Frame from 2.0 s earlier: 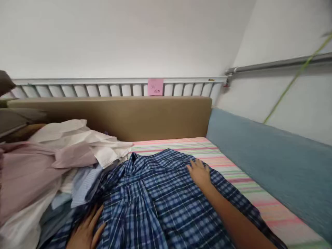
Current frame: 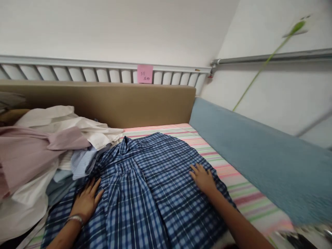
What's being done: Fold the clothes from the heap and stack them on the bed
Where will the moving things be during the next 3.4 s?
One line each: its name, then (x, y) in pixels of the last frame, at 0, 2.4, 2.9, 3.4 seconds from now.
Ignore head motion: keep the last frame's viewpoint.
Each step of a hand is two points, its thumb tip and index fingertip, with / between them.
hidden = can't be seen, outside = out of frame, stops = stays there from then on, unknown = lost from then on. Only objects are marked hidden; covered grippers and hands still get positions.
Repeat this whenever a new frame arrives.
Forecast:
blue plaid shirt: (148, 190) (159, 222) (161, 211) (149, 213)
left hand: (100, 189)/(99, 178) outside outside outside

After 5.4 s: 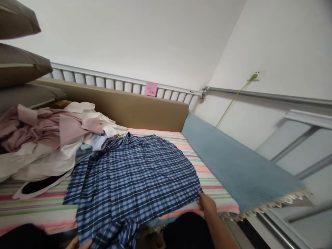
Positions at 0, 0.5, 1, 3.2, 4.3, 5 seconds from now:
blue plaid shirt: hidden (138, 183) (138, 183) (139, 165) (129, 167) (122, 167)

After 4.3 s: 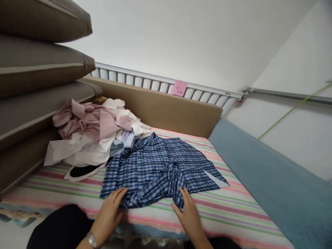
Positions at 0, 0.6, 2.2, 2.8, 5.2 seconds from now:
blue plaid shirt: (158, 169) (155, 170) (159, 168) (161, 169) (180, 172)
left hand: (118, 209)/(126, 189) (119, 205)/(125, 190) (123, 195)/(122, 196) (115, 192)/(114, 194) (119, 203)/(111, 213)
right hand: (175, 201)/(179, 188) (198, 138)/(198, 141) (192, 152)/(190, 154) unknown

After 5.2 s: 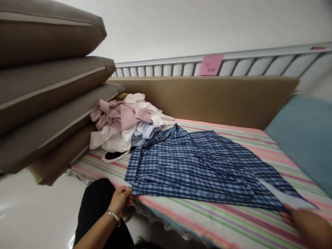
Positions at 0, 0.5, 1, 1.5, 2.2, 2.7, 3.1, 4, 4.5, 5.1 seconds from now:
blue plaid shirt: (202, 168) (202, 169) (198, 172) (190, 171) (185, 170) (188, 171) (185, 169) (181, 172) (182, 165) (184, 160)
left hand: (135, 186)/(129, 192) (137, 193)/(131, 198) (148, 187)/(150, 175) (153, 189)/(159, 178) (152, 187)/(155, 186) (153, 190)/(156, 193) (161, 199)/(159, 198) (169, 198)/(180, 191) (171, 190)/(178, 188) (150, 150)/(151, 145)

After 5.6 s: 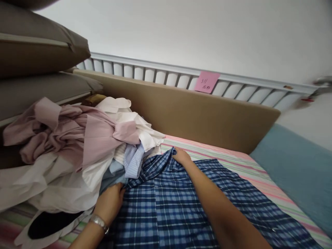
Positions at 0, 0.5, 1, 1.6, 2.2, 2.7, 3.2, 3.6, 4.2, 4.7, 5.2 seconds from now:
blue plaid shirt: (187, 207) (185, 206) (181, 198) (180, 199) (192, 210) (188, 204) (196, 207) (194, 206) (193, 206) (193, 206) (192, 213)
left hand: (123, 188)/(124, 191) (125, 188)/(124, 193) (123, 191)/(124, 194) (124, 191)/(124, 193) (125, 190)/(126, 191) (128, 185)/(127, 183) (126, 185)/(126, 183) (123, 186)/(123, 184) (122, 186)/(123, 182) (132, 192)/(132, 184) (149, 217)/(145, 194)
right hand: (172, 155)/(174, 150) (180, 145)/(175, 143) (172, 148)/(173, 140) (170, 133)/(171, 135) (201, 165)/(196, 161) (200, 161)/(201, 159) (216, 158)/(212, 153) (212, 171)/(211, 169) (214, 164)/(210, 158) (212, 180)/(211, 174) (205, 178)/(207, 171)

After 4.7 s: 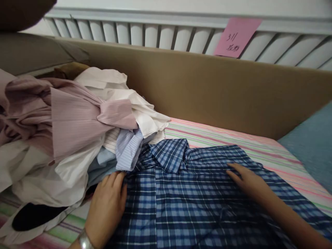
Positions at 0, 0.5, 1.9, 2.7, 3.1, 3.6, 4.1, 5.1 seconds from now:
blue plaid shirt: (200, 201) (199, 206) (210, 221) outside outside (222, 247) (219, 237) (215, 238)
left hand: (125, 184)/(127, 174) (146, 211)/(143, 185) (159, 143)/(157, 142) (161, 199)/(159, 196) (151, 208)/(153, 197) (172, 186)/(165, 175) (163, 181)/(159, 182) (162, 180)/(158, 175)
right hand: (226, 170)/(224, 162) (216, 167)/(219, 158) (259, 152)/(253, 152) (313, 211)/(298, 204) (317, 218)/(303, 215) (270, 173)/(261, 168) (271, 166)/(262, 161) (273, 176)/(265, 169)

